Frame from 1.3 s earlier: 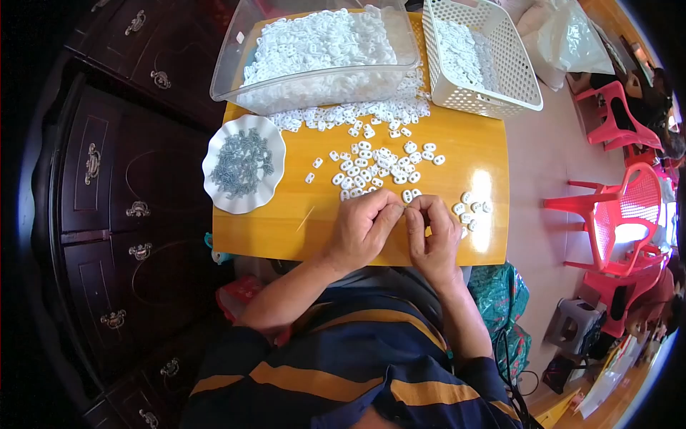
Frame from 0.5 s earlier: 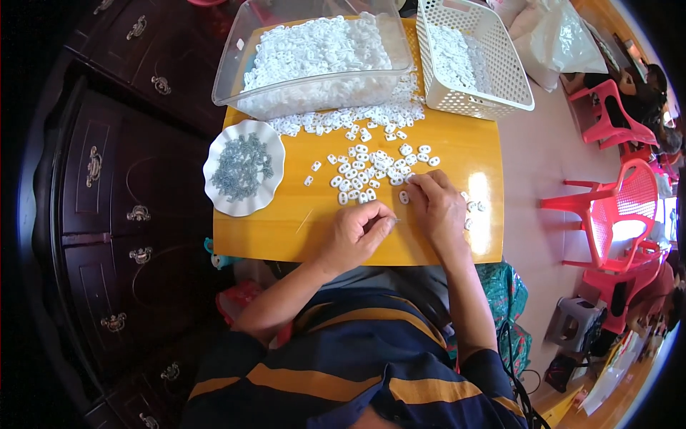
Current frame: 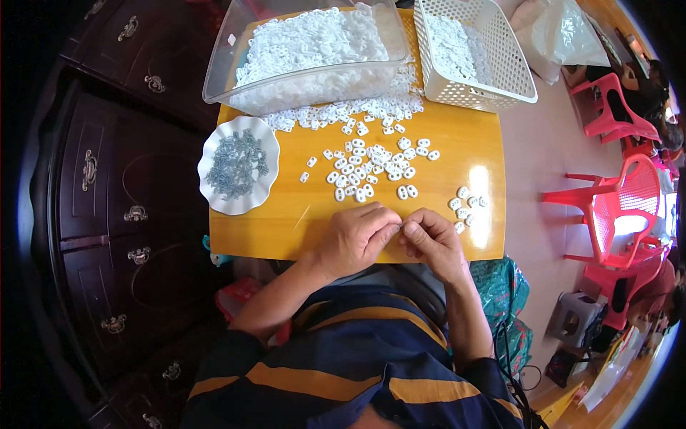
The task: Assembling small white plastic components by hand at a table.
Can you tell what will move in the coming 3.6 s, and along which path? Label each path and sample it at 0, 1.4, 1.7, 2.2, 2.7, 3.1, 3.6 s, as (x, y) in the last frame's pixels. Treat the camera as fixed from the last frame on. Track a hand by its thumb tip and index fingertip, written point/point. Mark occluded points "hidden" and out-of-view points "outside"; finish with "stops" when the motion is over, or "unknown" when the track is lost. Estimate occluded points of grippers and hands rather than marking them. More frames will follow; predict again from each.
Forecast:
left hand: (396, 225)/(395, 223) (401, 229)/(403, 226) (400, 234)/(404, 229) (396, 232)/(399, 230) (401, 231)/(401, 229) (406, 228)/(411, 224) (412, 228)/(411, 226)
right hand: (408, 224)/(403, 231) (410, 231)/(404, 233) (414, 231)/(406, 234) (410, 229)/(407, 231) (410, 232)/(408, 229) (417, 227)/(411, 232) (418, 234)/(422, 234)

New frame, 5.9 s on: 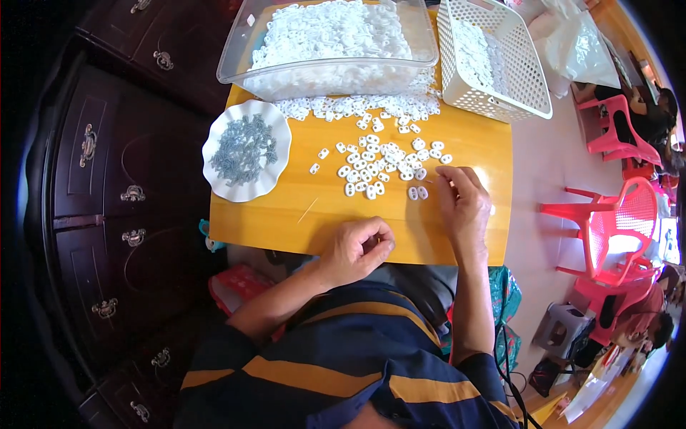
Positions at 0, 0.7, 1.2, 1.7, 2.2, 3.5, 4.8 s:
small metal spring: hidden hidden (387, 228) (404, 233) stops
left hand: (391, 245)/(387, 245) (382, 242)/(377, 243) (381, 231)/(380, 231) (401, 233)/(400, 230) (400, 234)/(398, 230) (399, 233)/(400, 230) (380, 206)/(385, 196)
right hand: (441, 179)/(440, 173) (385, 180)/(385, 176) (414, 221)/(413, 218) (417, 238)/(411, 230) (414, 238)/(420, 234) (413, 241)/(420, 239) (415, 235)/(425, 241)

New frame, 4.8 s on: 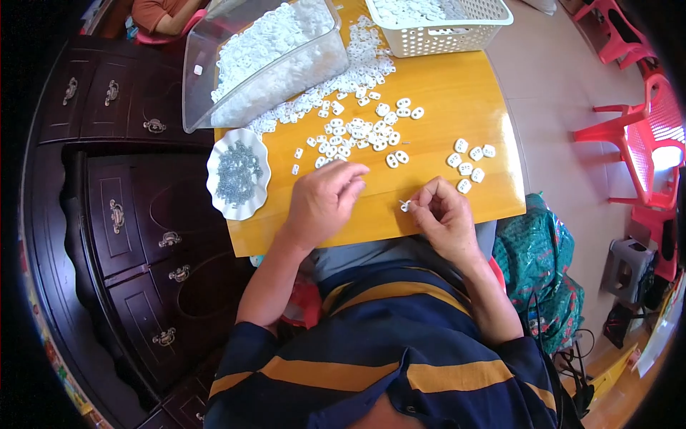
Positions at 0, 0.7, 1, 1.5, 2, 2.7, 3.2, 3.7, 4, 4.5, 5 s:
small white plastic insert: (405, 206) (410, 202) (411, 200) (412, 200) (414, 199) stops
white oval two-hole plastic shell: hidden (363, 170) (377, 178) (388, 191) (400, 192) (402, 186) (412, 186) (417, 190) stops
left hand: (362, 185)/(363, 174) (361, 172)/(357, 168) (377, 184)/(380, 170) (387, 199)/(391, 182) (393, 189)/(400, 186) (394, 184)/(395, 177) (406, 187)/(406, 179) (414, 198)/(413, 185) (418, 205)/(416, 183) stops

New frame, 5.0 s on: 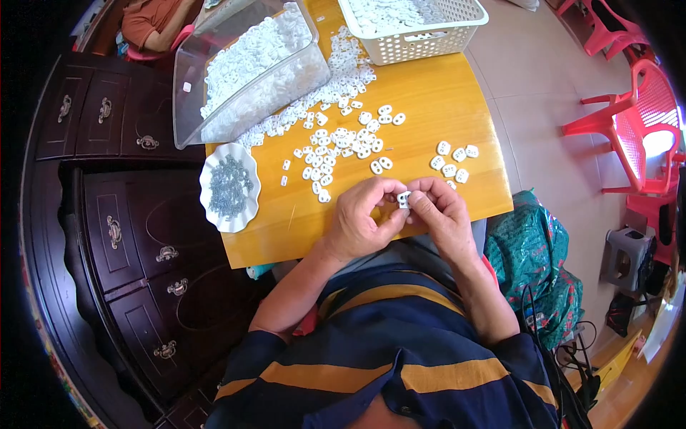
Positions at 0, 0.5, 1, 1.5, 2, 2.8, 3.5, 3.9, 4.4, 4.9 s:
small white plastic insert: (404, 204) (403, 206) (404, 208) (403, 207) (400, 211) (419, 213) (431, 200) (445, 184) (438, 183) (438, 183)
white oval two-hole plastic shell: (404, 197) (403, 199) (404, 202) (404, 204) (401, 208) (419, 211) (431, 199) (445, 183) (438, 183) (438, 183)
left hand: (403, 207)/(401, 190) (401, 208)/(399, 191) (407, 213)/(407, 193) (407, 210)/(407, 196) (402, 212)/(404, 201) (409, 387)/(425, 379) (364, 212)/(370, 199) (372, 172)/(371, 164) (384, 165)/(381, 162) (385, 165)/(383, 158)
right hand: (414, 194)/(408, 192) (411, 196)/(407, 207) (412, 199)/(409, 208) (413, 201)/(409, 210) (411, 205)/(410, 215) (430, 203)/(440, 207) (440, 195)/(448, 198) (455, 182)/(462, 185) (458, 179)/(464, 182) (447, 180)/(452, 182)

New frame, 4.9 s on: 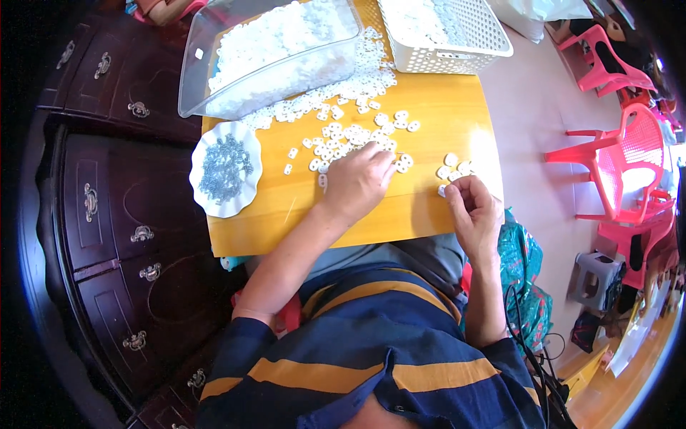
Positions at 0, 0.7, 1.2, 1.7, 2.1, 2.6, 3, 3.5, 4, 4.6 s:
small metal spring: hidden hidden hidden (322, 196) (341, 197) (368, 194) (373, 195) (380, 196) (384, 196) hidden
small white plastic insert: hidden hidden hidden hidden (376, 183) (374, 196) (377, 197) (382, 199) (384, 197) (424, 191)
left hand: (392, 167)/(391, 161) (324, 167)/(322, 171) (309, 197)/(309, 189) (318, 197)/(318, 193) (339, 197)/(338, 196) (365, 193)/(366, 192) (368, 193)/(367, 195) (376, 196)/(374, 196) (378, 194)/(379, 193) (403, 176)/(401, 160)
right hand: (451, 189)/(455, 191) (394, 193)/(398, 192) (364, 161)/(362, 153) (367, 182)/(369, 179) (377, 179)/(377, 181) (380, 192)/(372, 189) (381, 196)/(376, 190) (385, 197)/(381, 193) (389, 196)/(384, 192) (430, 193)/(428, 186)

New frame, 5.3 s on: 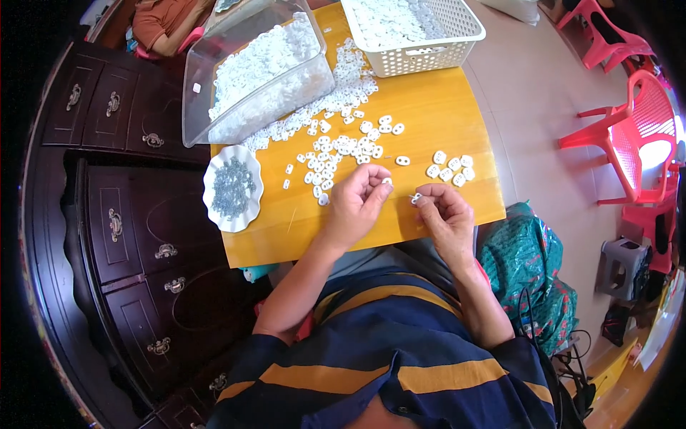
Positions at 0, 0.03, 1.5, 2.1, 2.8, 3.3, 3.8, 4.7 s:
small white plastic insert: (416, 198) (416, 199) (409, 205) (411, 209) (413, 208) (413, 205) (446, 190) hidden
white oval two-hole plastic shell: (387, 183) (387, 184) (408, 201) (414, 203) (413, 205) (414, 203) (446, 189) hidden
left hand: (389, 188)/(387, 177) (388, 188)/(387, 178) (402, 204)/(408, 193) (415, 210)/(421, 188) (417, 213)/(421, 193) (419, 211)/(421, 189) (390, 172)/(390, 156) (317, 212)/(313, 211)
right hand: (421, 198)/(418, 193) (421, 198)/(418, 193) (414, 207)/(411, 202) (420, 202)/(414, 206) (424, 199)/(413, 206) (425, 197)/(417, 204) (456, 186)/(457, 190) (413, 195)/(416, 193)

